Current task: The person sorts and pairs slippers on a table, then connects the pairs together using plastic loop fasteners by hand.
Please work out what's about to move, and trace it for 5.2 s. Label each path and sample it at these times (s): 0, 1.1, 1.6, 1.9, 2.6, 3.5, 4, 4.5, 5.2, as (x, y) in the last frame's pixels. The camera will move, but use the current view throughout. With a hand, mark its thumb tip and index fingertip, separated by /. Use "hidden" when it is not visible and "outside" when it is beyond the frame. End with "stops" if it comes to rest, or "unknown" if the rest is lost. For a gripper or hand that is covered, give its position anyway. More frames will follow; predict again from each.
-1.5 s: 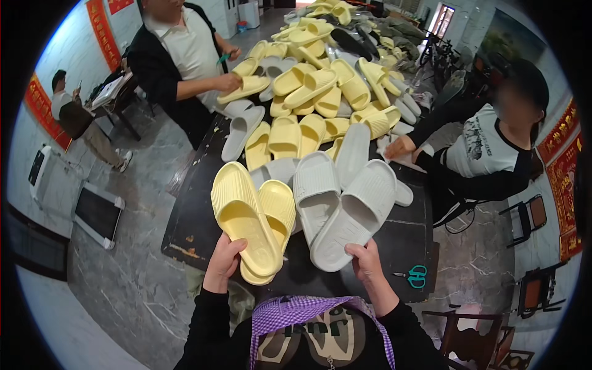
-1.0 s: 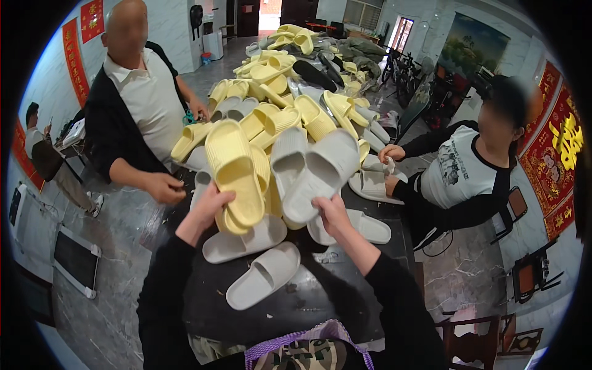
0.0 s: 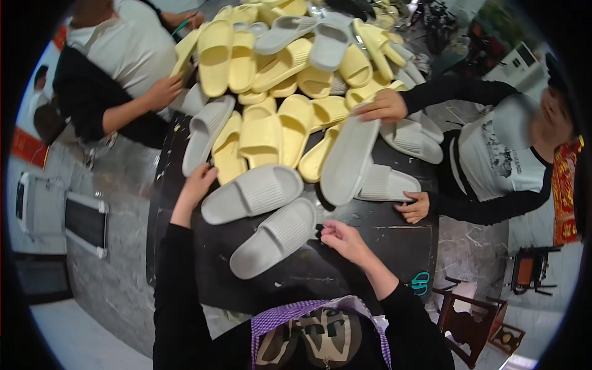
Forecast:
gray slipper: (252, 194) (257, 114) (254, 59) stops
gray slipper: (273, 238) (312, 132) (295, 63) stops
left hand: (214, 171)/(210, 166) (244, 128)/(252, 117) (247, 106)/(236, 100) (207, 143)/(187, 138) (245, 176)/(223, 153) (314, 300)/(304, 281) (292, 345)/(290, 342) (275, 347)/(280, 345) (244, 323)/(247, 321)
right hand: (322, 241)/(322, 225) (341, 122)/(335, 109) (308, 161)/(312, 152) (326, 200)/(325, 191) (332, 293)/(331, 286) (350, 310)/(348, 305) (355, 323)/(350, 322) (321, 313)/(315, 312) (332, 325)/(328, 321)

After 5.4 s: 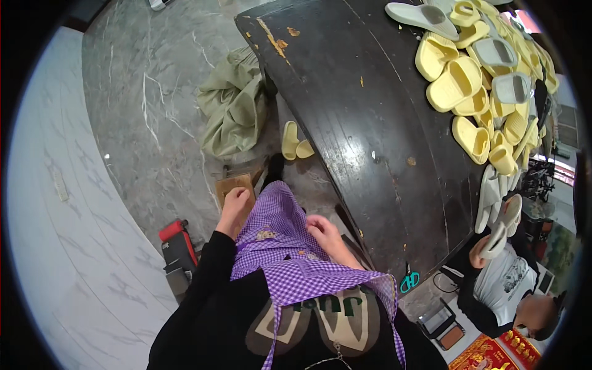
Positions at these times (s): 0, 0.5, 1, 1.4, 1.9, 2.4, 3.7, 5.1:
yellow slipper: (290, 140) (290, 140) (290, 140) (291, 150) (248, 138) (217, 124) (399, 167) (395, 166)
yellow slipper: (305, 149) (305, 149) (305, 149) (307, 150) (257, 134) (246, 149) (433, 226) (434, 227)
left hand: (248, 191)/(247, 190) (235, 185)/(230, 181) (236, 185)/(231, 180) (236, 187)/(232, 183) (235, 182)/(231, 180) (193, 163)/(209, 153) (390, 178)/(392, 172) (388, 173)/(391, 161)
right hand: (310, 227)/(310, 218) (292, 186)/(297, 179) (299, 154)/(295, 143) (294, 157)/(298, 153) (267, 143)/(266, 146) (238, 169)/(220, 169) (420, 202)/(410, 208) (393, 224)/(390, 217)

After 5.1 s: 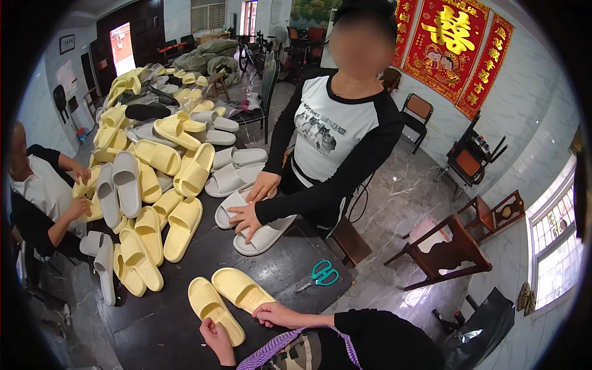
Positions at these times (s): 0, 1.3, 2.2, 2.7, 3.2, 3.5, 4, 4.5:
yellow slipper: (215, 310) (208, 303) (220, 279) (203, 279) (192, 282) (198, 285) stops
yellow slipper: (244, 292) (247, 295) (254, 278) (237, 287) (224, 288) (229, 290) stops
left hand: (216, 324)/(208, 320) (241, 318)/(216, 308) (249, 272)/(244, 271) (215, 277)/(218, 284) (206, 285)/(204, 291) (211, 285)/(208, 293) (211, 286)/(209, 291) (213, 285)/(209, 287)
right hand: (257, 316)/(253, 316) (270, 299)/(267, 296) (230, 249)/(227, 239) (211, 272)/(205, 271) (257, 244)/(248, 249) (259, 267)/(254, 271) (254, 292)/(249, 295) (257, 306)/(252, 308)

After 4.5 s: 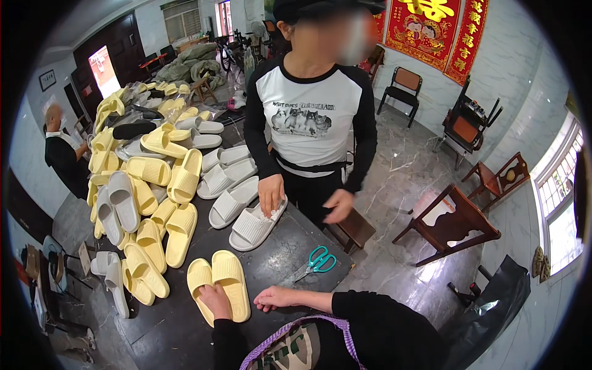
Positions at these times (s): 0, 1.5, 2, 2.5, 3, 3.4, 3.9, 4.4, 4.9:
yellow slipper: (203, 289) (204, 292) (203, 292) (202, 291) (202, 291) (200, 292) (194, 271) (197, 282) (203, 291)
left hand: (215, 286)/(212, 289) (217, 287)/(214, 290) (216, 289)/(213, 292) (215, 288)/(213, 291) (215, 288)/(213, 291) (213, 289)/(211, 293) (207, 290)/(205, 292) (207, 297)/(211, 292) (216, 289)/(216, 294)
right hand: (258, 301)/(255, 304) (270, 318)/(266, 319) (269, 319)/(264, 319) (269, 320)/(263, 318) (269, 319)/(263, 318) (267, 320)/(260, 319) (260, 314)/(253, 313) (279, 300)/(273, 298) (279, 315)/(273, 313)

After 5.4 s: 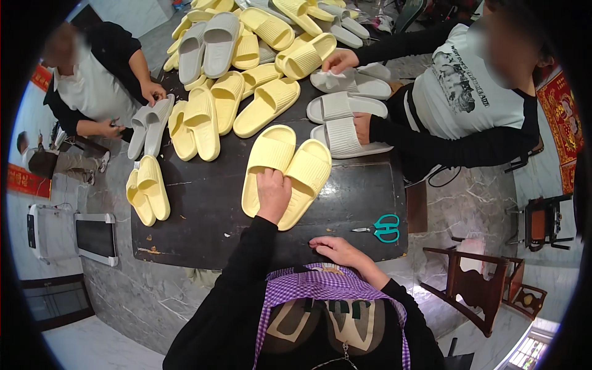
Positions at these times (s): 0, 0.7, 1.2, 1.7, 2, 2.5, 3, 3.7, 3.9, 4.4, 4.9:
yellow slipper: (267, 166) (239, 174) (235, 184) (246, 178) (256, 179) (258, 175) (259, 176) (258, 176) (258, 177) (257, 187) (257, 187)
yellow slipper: (304, 182) (285, 177) (277, 183) (284, 182) (292, 186) stops
left hand: (284, 177)/(281, 181) (266, 174)/(262, 177) (264, 179)/(257, 182) (268, 174)/(263, 180) (278, 178)/(271, 181) (279, 179)/(271, 181) (278, 179)/(270, 182) (278, 177)/(268, 182) (274, 180)/(267, 181) (214, 98)/(214, 101) (194, 104)/(192, 107)
right hand: (317, 249)/(311, 243) (320, 248)/(314, 243) (323, 249)/(316, 244) (318, 219)/(312, 210) (300, 190)/(297, 168) unknown

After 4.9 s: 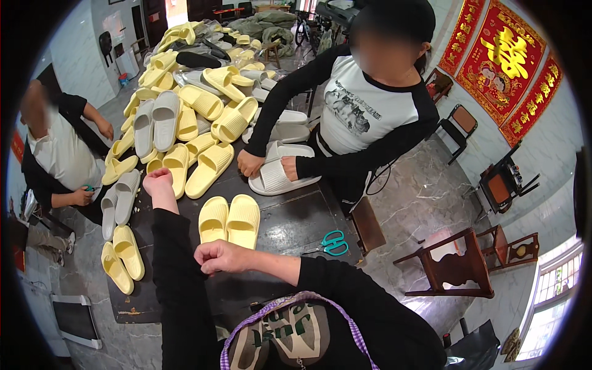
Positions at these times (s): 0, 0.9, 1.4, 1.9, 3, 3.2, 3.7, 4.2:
yellow slipper: (213, 228) (213, 228) (213, 228) (213, 228) (215, 235) (215, 235) (207, 238) (203, 236)
left hand: (153, 172)/(152, 174) (194, 177)/(193, 178) (203, 199)/(202, 198) (181, 192)/(183, 191) (216, 253)/(213, 249) (218, 255)/(214, 251) (211, 256)/(207, 252) (218, 254)/(207, 248)
right hand: (204, 268)/(204, 263) (203, 270)/(204, 267) (190, 248)/(194, 245) (195, 291)/(198, 291) (264, 233)/(264, 214) (265, 234)/(264, 214) (266, 233)/(264, 216) (269, 230)/(267, 214)

